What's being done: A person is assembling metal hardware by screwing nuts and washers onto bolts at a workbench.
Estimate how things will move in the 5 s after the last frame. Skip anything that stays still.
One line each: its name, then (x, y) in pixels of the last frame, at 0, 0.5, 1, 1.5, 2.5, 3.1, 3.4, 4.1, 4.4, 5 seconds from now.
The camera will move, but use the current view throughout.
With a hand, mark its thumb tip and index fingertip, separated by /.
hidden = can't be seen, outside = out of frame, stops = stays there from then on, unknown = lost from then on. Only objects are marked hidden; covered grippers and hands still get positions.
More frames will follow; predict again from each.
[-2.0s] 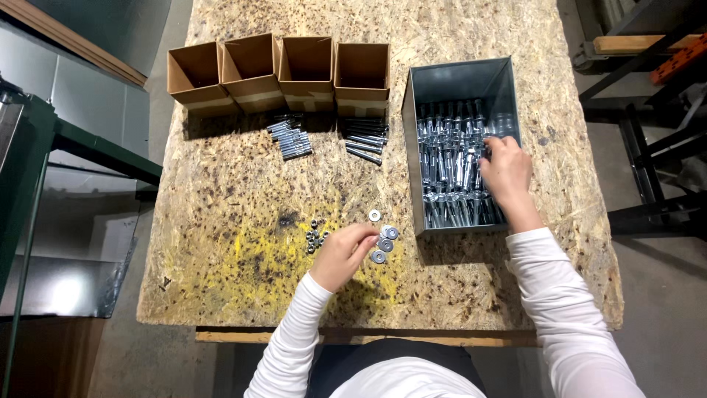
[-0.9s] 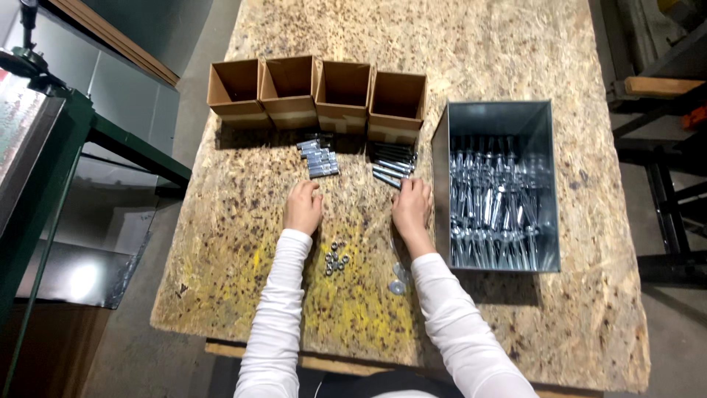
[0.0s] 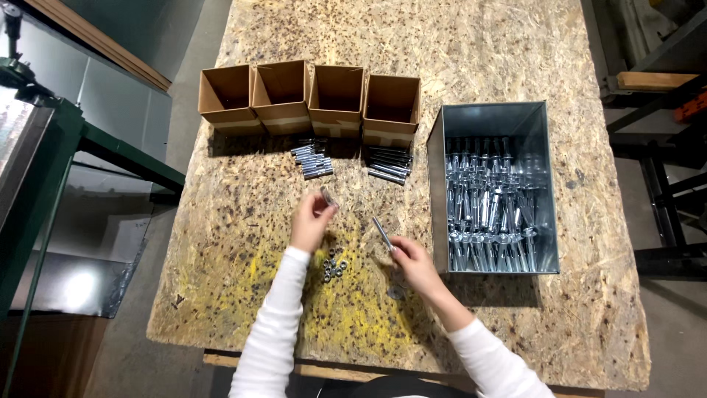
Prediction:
long steel bolt: (383, 234) (388, 277) (407, 277) (412, 278) (399, 279) (393, 280) (402, 285) (394, 281) stops
short steel sleeve: (328, 199) (356, 257) (407, 279) (413, 281) (401, 282) (395, 282) (404, 287) (396, 284) stops
left hand: (335, 208)/(329, 200) (369, 267)/(348, 240) (394, 254)/(394, 247) (396, 251)/(389, 243) (350, 264)/(346, 252) (383, 273)/(383, 263) (384, 272)/(383, 271) (383, 267)/(381, 262) (383, 266)/(382, 256) (386, 269)/(391, 263)
right hand: (394, 252)/(386, 240) (405, 293)/(399, 282) (406, 294)/(405, 284) (414, 295)/(414, 287) (404, 296)/(403, 285) (404, 294)/(403, 282) (413, 292)/(408, 282) (404, 295)/(401, 284) stops

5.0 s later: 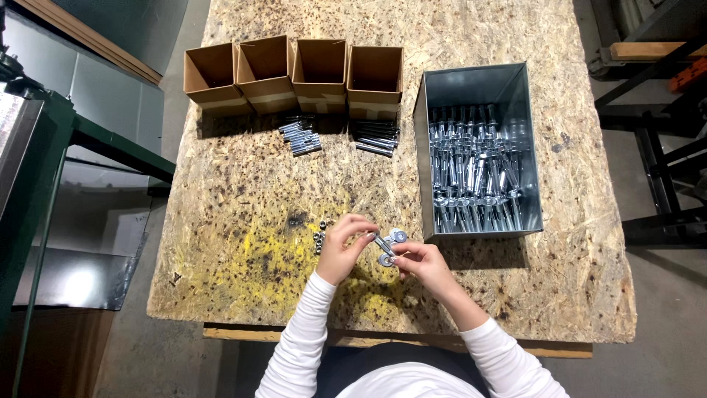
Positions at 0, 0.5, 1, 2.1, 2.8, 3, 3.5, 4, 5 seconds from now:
long steel bolt: (384, 245) (385, 246) (390, 253) (405, 234) (492, 159) (488, 158) hidden hidden hidden
flat steel washer: hidden hidden (379, 233) (403, 227) hidden hidden hidden hidden hidden
small hex nut: (376, 234) (376, 234) (376, 230) (404, 223) hidden hidden hidden hidden hidden
long steel bolt: (373, 150) (373, 150) (373, 150) (373, 150) (373, 150) (373, 150) (373, 150) (366, 152) (363, 186)
left hand: (373, 235)/(377, 229) (378, 233)/(379, 223) (373, 227)/(383, 214) (397, 231)/(408, 212) (344, 227)/(360, 228) (342, 227)/(359, 229) (329, 216)/(341, 217) (302, 165)/(298, 156) (321, 158)/(312, 144)
right hand: (393, 260)/(389, 249) (394, 260)/(389, 250) (399, 260)/(389, 250) (413, 257)/(403, 238) (484, 162)/(495, 147) (480, 166)/(491, 152) (456, 160)/(470, 143) (376, 171)/(379, 155) (370, 208)/(368, 204)

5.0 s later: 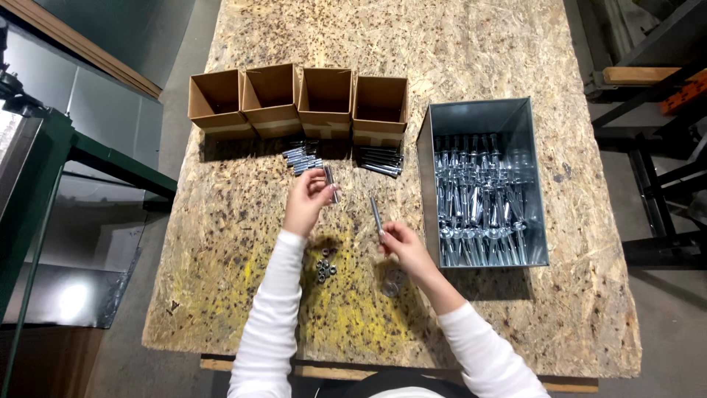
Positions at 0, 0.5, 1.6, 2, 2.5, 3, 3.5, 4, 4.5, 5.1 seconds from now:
long steel bolt: (376, 216) (380, 269) (422, 293) (408, 288) (394, 286) (396, 286) (400, 288) (403, 287) (401, 287) (394, 290)
short steel sleeve: (330, 185) (355, 239) (421, 292) (407, 288) (394, 285) (396, 285) (399, 286) (402, 285) (400, 285) (393, 290)
small hex nut: hidden hidden hidden hidden hidden (376, 259) (383, 273) (384, 275) (391, 274) (387, 270)
left hand: (334, 187)/(324, 171) (357, 243)/(342, 218) (406, 262)/(403, 256) (395, 263)/(394, 261) (334, 254)/(330, 246) (380, 261)/(378, 256) (383, 266)/(379, 272) (384, 265)/(376, 278) (390, 275)/(394, 268) (388, 269)/(397, 256)
right hand: (381, 236)/(379, 232) (391, 285)/(387, 278) (430, 312)/(430, 303) (414, 303)/(415, 297) (402, 300)/(402, 293) (406, 298)/(405, 291) (410, 297)/(408, 288) (415, 293)/(412, 285) (408, 297)/(406, 287) (399, 299)/(395, 290)

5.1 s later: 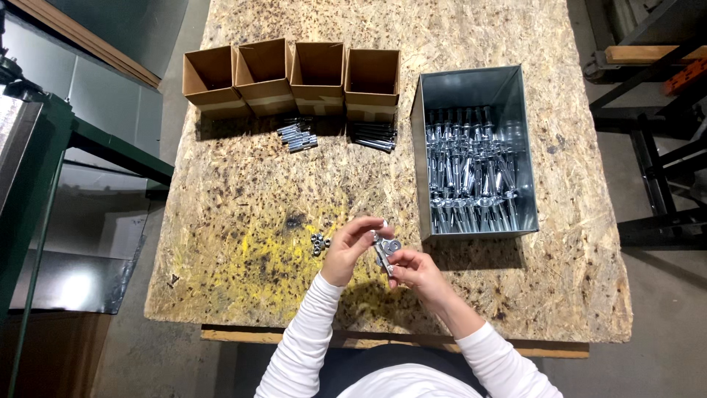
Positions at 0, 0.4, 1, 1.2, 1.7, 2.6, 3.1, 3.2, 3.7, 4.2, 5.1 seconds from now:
long steel bolt: (383, 256) (387, 258) (389, 258) (393, 264) (418, 226) hidden hidden hidden hidden hidden hidden
flat steel washer: (377, 240) (380, 241) (385, 242) (390, 245) (413, 220) hidden hidden hidden hidden hidden hidden
small hex nut: (374, 235) (380, 237) (384, 236) (389, 239) (411, 219) hidden hidden hidden hidden hidden hidden
bunch of short steel sleeves: (297, 135) (297, 135) (297, 135) (297, 135) (297, 135) (297, 135) (297, 135) (297, 135) (295, 140) (302, 147) (322, 196)
bunch of long steel bolts: (373, 136) (373, 136) (373, 136) (373, 136) (373, 136) (373, 136) (373, 136) (373, 136) (369, 137) (364, 152) (368, 196)
left hand: (376, 234)/(385, 221) (378, 229)/(379, 227) (384, 228)/(388, 228) (392, 235)/(393, 235) (394, 218)/(403, 207) (335, 221)/(347, 221) (302, 174)/(300, 167) (302, 168)/(299, 159) (304, 151)/(301, 128) (306, 159)/(305, 135) (324, 209)/(331, 184)
right hand: (390, 268)/(387, 260) (391, 267)/(388, 259) (393, 266)/(389, 260) (394, 273)/(388, 266) (421, 247)/(416, 231) (465, 178)/(475, 155) (359, 178)/(365, 151) (358, 174)/(364, 146) (362, 154)/(363, 138) (360, 162)/(363, 143) (367, 213)/(369, 189)

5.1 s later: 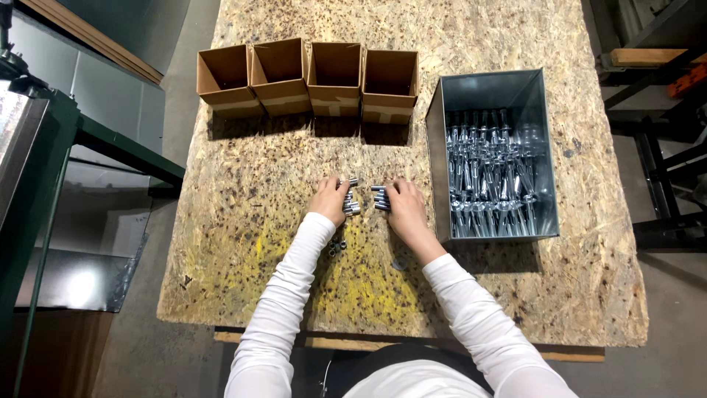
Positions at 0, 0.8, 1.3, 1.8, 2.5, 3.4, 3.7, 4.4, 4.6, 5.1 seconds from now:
long steel bolt: hidden (390, 211) (390, 238) (411, 250) (406, 267) (415, 257) (417, 258) (393, 279) (394, 275) (389, 257)
short steel sleeve: hidden (343, 181) (349, 169) (372, 243) (382, 259) (417, 260) (419, 261) (394, 280) (395, 276) (390, 260)
flat steel washer: (400, 228) (400, 228) (400, 228) (400, 228) (400, 228) (400, 232) (395, 242) (380, 270) (385, 268) (381, 249)
left hand: (342, 210)/(348, 185) (348, 212)/(344, 206) (338, 172)/(340, 168) (373, 248)/(361, 226) (389, 262)/(375, 252) (403, 239)/(395, 231) (389, 249)/(389, 247) (377, 270)/(375, 272) (382, 265)/(381, 264) (344, 252)/(342, 243)
right hand: (385, 215)/(387, 191) (400, 221)/(407, 218) (397, 251)/(398, 248) (424, 267)/(418, 254) (424, 277)/(416, 265) (423, 273)/(418, 265) (425, 276)/(418, 267) (406, 292)/(401, 284) (405, 286)/(399, 277) (400, 271)/(394, 262)

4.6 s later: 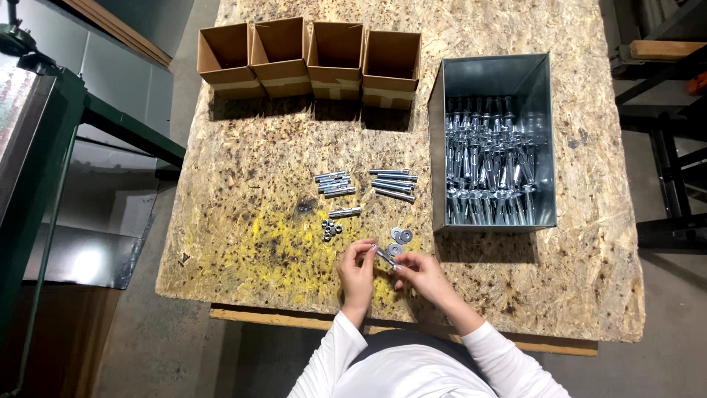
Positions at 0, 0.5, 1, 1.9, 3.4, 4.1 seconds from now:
long steel bolt: (387, 259) (383, 241) (385, 242) (406, 249) (400, 249) (407, 250)
short steel sleeve: (388, 260) (384, 243) (386, 243) (407, 249) (401, 251) (409, 251)
flat steel washer: (377, 250) (375, 232) hidden hidden hidden hidden
small hex nut: hidden hidden (369, 231) (390, 245) (387, 240) (394, 240)
left hand: (374, 248)/(373, 247) (339, 235)/(337, 225) (374, 233)/(371, 226) (391, 240)/(385, 254) (391, 236)/(385, 233) (394, 238)/(395, 239)
right hand: (397, 270)/(392, 261) (393, 255)/(388, 246) (398, 255)/(393, 245) (418, 255)/(412, 247) (411, 258)/(406, 246) (422, 260)/(416, 251)

